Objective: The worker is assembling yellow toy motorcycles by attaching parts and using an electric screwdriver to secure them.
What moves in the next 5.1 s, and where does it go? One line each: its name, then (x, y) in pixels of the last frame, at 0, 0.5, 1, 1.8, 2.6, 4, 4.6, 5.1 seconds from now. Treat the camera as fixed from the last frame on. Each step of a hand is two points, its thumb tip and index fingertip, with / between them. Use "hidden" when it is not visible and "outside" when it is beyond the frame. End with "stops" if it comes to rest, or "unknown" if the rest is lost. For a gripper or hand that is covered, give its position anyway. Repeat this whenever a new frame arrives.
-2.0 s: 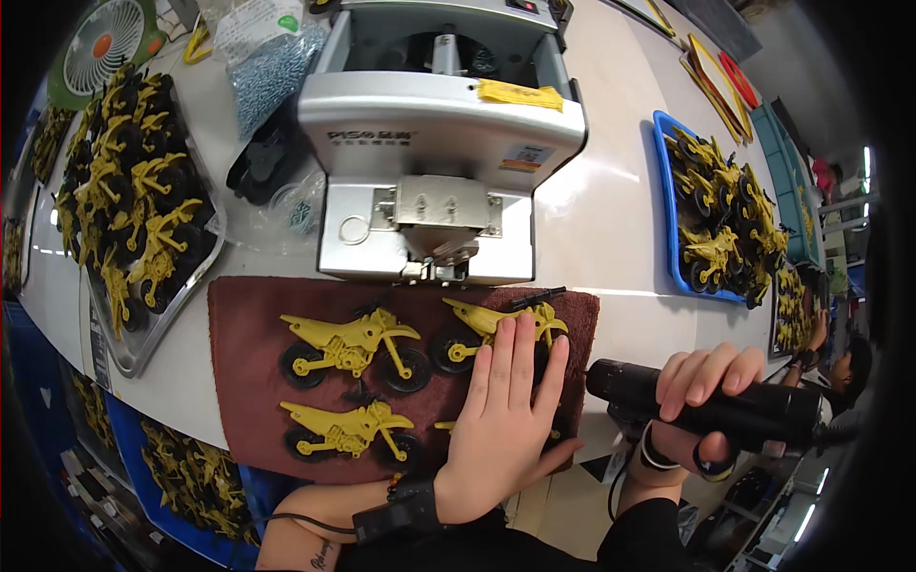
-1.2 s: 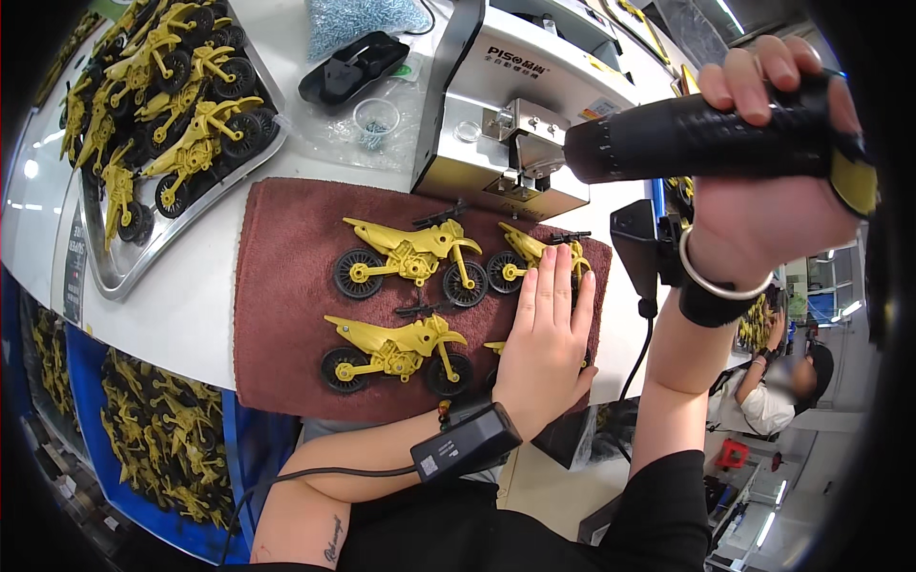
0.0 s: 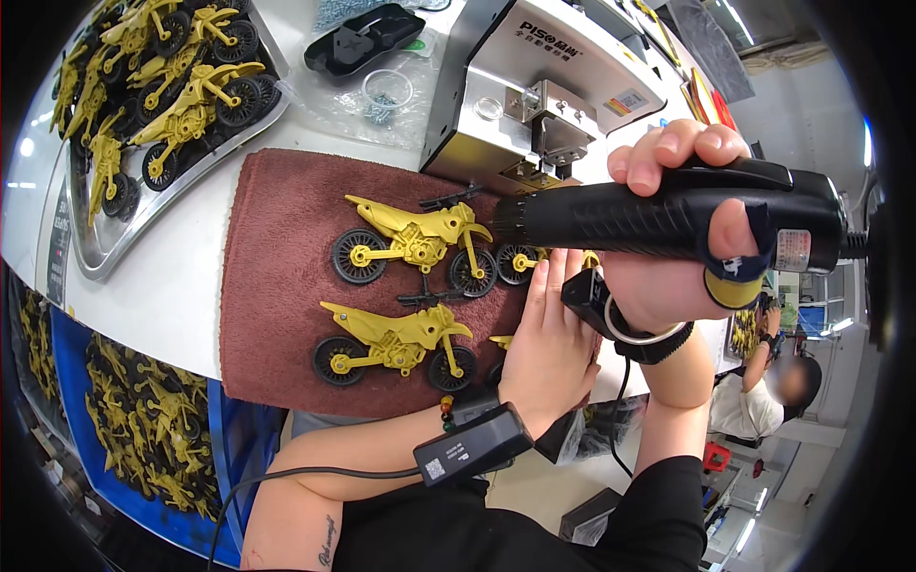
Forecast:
black electric screwdriver: (673, 216) (698, 209) (791, 115) (698, 255) (654, 273) (741, 118) (739, 205) (702, 206)
right hand: (745, 245)/(708, 143) (808, 220)/(763, 137) unknown

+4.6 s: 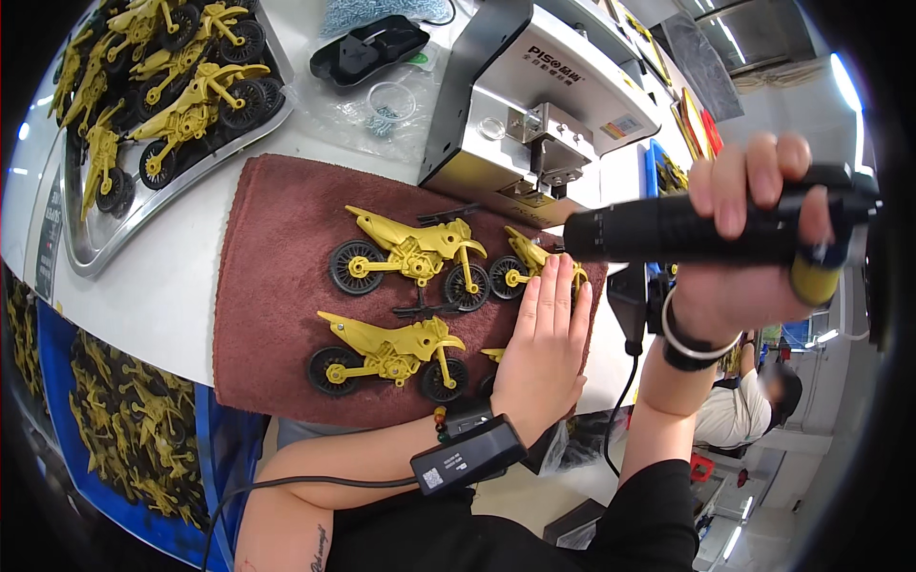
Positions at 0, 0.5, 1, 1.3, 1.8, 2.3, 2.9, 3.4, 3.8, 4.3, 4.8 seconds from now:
black electric screwdriver: (723, 226) (688, 227) (698, 228) (719, 169) (714, 168) (700, 272) (682, 287) (737, 176) (733, 149) (643, 260) (591, 285)
left hand: (584, 369)/(581, 292) (583, 365)/(564, 308) (578, 365)/(562, 299) (580, 365)/(580, 285) (580, 365)/(582, 284) (580, 375)/(556, 334) (579, 365)/(561, 322) (593, 384)/(593, 300) (413, 328)/(428, 284) (395, 272)/(405, 227) (399, 272)/(407, 230)
right hand: (822, 205)/(792, 163) (748, 202)/(727, 163) (772, 212)/(749, 166) (836, 164)/(811, 126) (841, 154)/(812, 103) (787, 283)/(762, 227) (727, 317)/(714, 250) (860, 201)/(841, 162) (817, 134)/(787, 99) (778, 267)/(710, 163) (671, 323)/(637, 203)

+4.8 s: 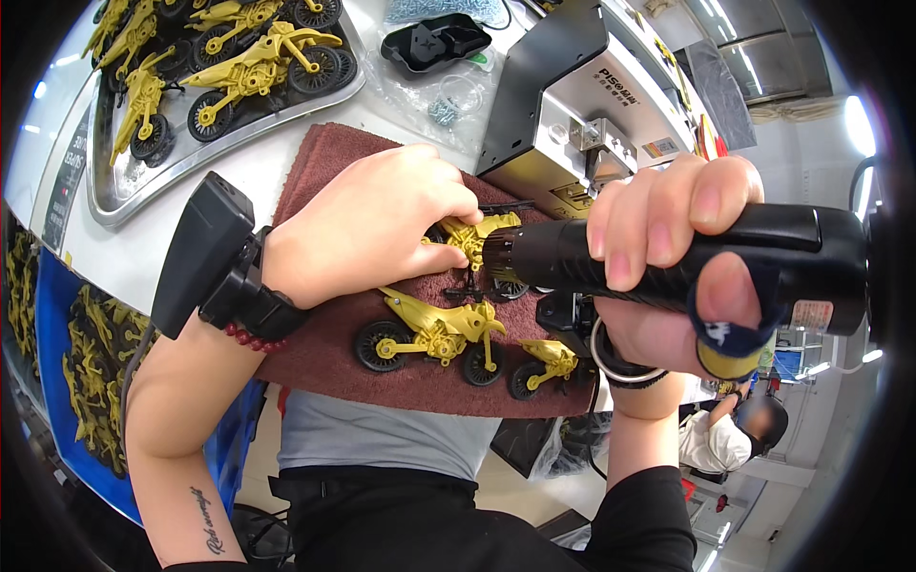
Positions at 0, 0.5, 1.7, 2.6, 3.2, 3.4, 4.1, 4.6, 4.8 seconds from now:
black electric screwdriver: (676, 260) (756, 191) (694, 213) (749, 188) (716, 285) (706, 289) (688, 303) (759, 189) (752, 187)
left hand: (449, 255)/(461, 216) (444, 254)/(460, 217) (449, 252)/(468, 217) (453, 257)/(473, 219) (464, 259)/(482, 215) (463, 259)/(479, 215) (460, 259)/(492, 220) (517, 347)/(539, 262) (530, 370)/(529, 261)
right hand: (734, 282)/(703, 207) (853, 220)/(835, 182) (756, 202)/(721, 143) (845, 190)/(814, 146) (825, 300)/(789, 242) (803, 309)/(771, 252) (755, 383)/(747, 290) (857, 201)/(821, 155) (837, 179)/(802, 143)

